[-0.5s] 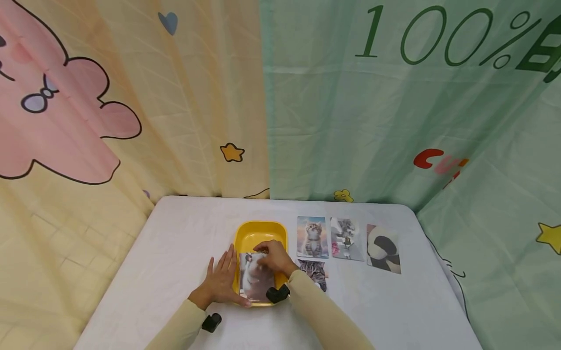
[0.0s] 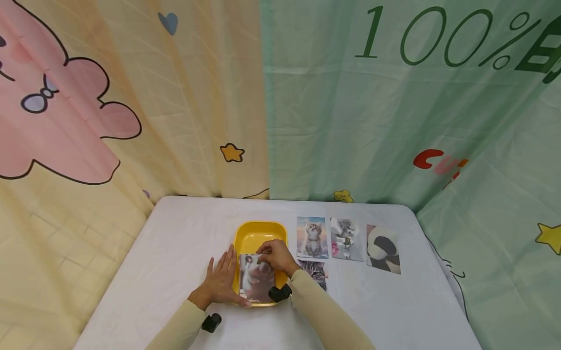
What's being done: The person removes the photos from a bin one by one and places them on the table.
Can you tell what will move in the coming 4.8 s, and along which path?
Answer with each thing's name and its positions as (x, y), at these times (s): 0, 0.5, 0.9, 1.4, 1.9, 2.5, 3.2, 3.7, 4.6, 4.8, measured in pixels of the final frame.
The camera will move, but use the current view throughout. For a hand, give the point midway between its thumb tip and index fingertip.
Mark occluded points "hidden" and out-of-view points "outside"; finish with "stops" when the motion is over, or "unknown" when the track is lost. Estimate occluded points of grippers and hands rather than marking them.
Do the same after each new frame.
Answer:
white hamster photo: (257, 278) (258, 278) (258, 279) (259, 279) (258, 280) (283, 261) (353, 283) (353, 290) (358, 293) (358, 293)
right hand: (255, 258) (252, 259) (251, 260) (252, 261) (253, 261) (290, 241) (352, 260) (355, 262) (284, 244) (271, 247)

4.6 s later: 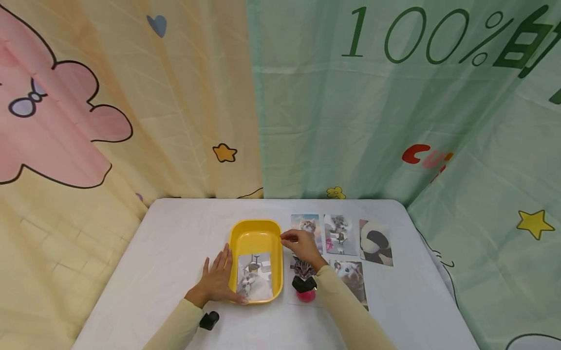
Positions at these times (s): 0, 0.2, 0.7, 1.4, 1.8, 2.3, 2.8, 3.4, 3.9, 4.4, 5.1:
pale photo of white cat with headgear: (255, 277) (255, 277) (255, 277) (254, 278) (253, 278) (253, 279) (256, 275) (272, 261) (295, 259) (346, 271) (388, 290)
right hand: (279, 241) (266, 245) (246, 253) (245, 262) (247, 259) (247, 261) (253, 256) (276, 241) (299, 238) (347, 248) (386, 271)

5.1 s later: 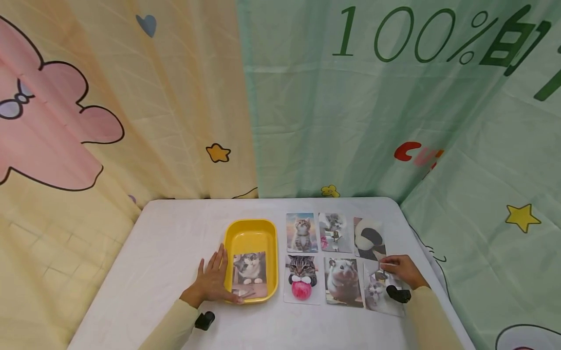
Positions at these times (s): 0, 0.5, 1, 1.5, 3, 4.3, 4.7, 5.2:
pinkish photo of gray and white cat: (250, 275) (250, 275) (250, 275) (250, 275) (249, 277) (258, 267) (271, 261) (301, 259)
right hand: (380, 267) (379, 260) (324, 245) (279, 237) (241, 260) (258, 248) (273, 242) (302, 239)

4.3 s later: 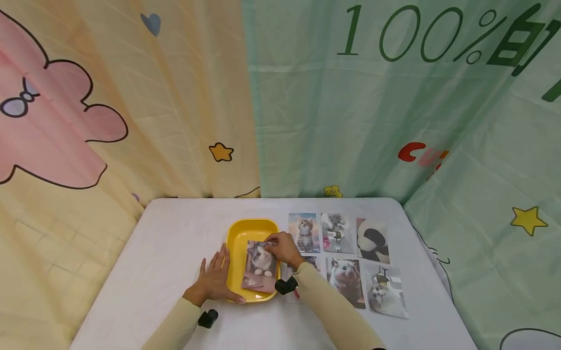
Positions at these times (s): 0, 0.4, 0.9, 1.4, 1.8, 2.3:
pinkish photo of gray and white cat: (260, 266) (273, 261) (303, 259) (353, 260) (406, 274) (425, 288)
right hand: (261, 247) (276, 242) (305, 239) (359, 240) (405, 254) (425, 270)

